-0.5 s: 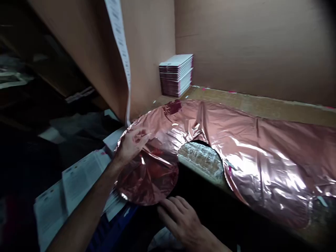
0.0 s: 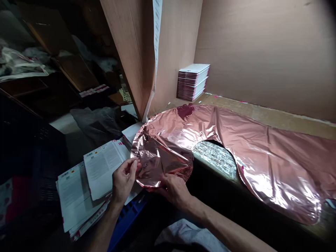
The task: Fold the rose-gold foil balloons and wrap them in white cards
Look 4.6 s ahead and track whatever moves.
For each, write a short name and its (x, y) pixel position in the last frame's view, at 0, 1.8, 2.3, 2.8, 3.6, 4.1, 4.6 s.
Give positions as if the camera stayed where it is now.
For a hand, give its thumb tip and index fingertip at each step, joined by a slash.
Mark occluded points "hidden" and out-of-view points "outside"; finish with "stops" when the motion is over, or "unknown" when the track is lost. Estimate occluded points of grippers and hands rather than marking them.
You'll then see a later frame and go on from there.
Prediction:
rose-gold foil balloon: (249, 147) (266, 156) (289, 162) (292, 159) outside outside (303, 159)
left hand: (137, 163)/(137, 160) (276, 146)/(256, 130) (290, 147)/(267, 131) outside unknown
right hand: (159, 189)/(162, 190) outside unknown

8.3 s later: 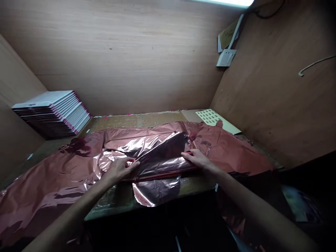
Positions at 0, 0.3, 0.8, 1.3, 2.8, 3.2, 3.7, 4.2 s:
rose-gold foil balloon: (152, 154) (152, 151) (157, 153) (153, 147) (167, 197) (163, 164) (166, 192) (160, 166)
left hand: (137, 165)/(133, 163) (154, 173)/(150, 153) (143, 160)/(142, 162) (141, 140)/(129, 145) (163, 215)/(171, 196) (161, 178)/(153, 166) (169, 238)/(169, 194) (153, 170)/(149, 165)
right hand: (182, 156)/(187, 164) (182, 155)/(184, 158) (182, 147)/(185, 149) (178, 137)/(179, 141) (185, 207)/(173, 202) (171, 170)/(177, 177) (180, 204)/(170, 195) (162, 165)/(165, 160)

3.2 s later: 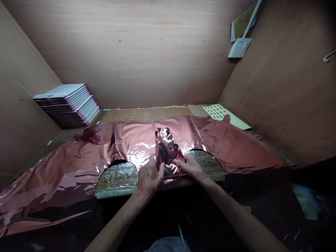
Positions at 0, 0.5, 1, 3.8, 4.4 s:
rose-gold foil balloon: (167, 154) (170, 179) (165, 156) (168, 203) hidden
white printed card sleeve: hidden hidden hidden (153, 160) (149, 152)
left hand: (165, 167)/(158, 155) (172, 219)/(173, 181) (158, 159)/(154, 155) (152, 178)/(151, 182) (155, 174)/(156, 179)
right hand: (175, 160)/(180, 167) (183, 191)/(174, 182) (166, 155)/(170, 151) (173, 196)/(167, 197) unknown

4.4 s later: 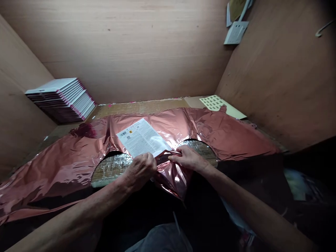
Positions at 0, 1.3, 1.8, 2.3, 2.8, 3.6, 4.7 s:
rose-gold foil balloon: hidden (161, 187) (158, 179) hidden hidden hidden hidden
white printed card sleeve: (143, 141) (138, 150) (153, 148) (151, 152) (159, 159) (163, 159) (162, 150)
left hand: (148, 162)/(149, 167) (125, 155)/(160, 150) (136, 151)/(162, 146) unknown

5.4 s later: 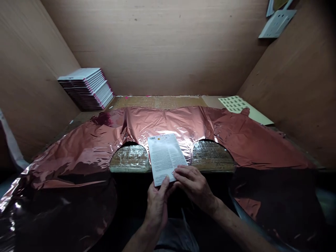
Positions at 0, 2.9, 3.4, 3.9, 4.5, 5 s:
white printed card sleeve: (167, 158) (79, 74) stops
rose-gold foil balloon: (165, 125) (165, 125) (148, 131) (154, 139) (143, 139) (150, 139)
left hand: (170, 178)/(169, 174) (112, 88)/(110, 88) (68, 171)/(71, 178) outside outside outside

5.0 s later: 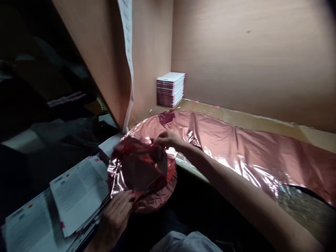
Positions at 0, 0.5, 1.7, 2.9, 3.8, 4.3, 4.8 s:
rose-gold foil balloon: (242, 154) (228, 149) (222, 154) (221, 151) (225, 149) (233, 147) (243, 151)
left hand: (129, 204)/(138, 202) (213, 134)/(204, 128) (196, 122)/(187, 118) (258, 145)/(244, 137) unknown
right hand: (159, 142)/(164, 146) (260, 157)/(262, 165) (259, 133)/(254, 134) outside unknown

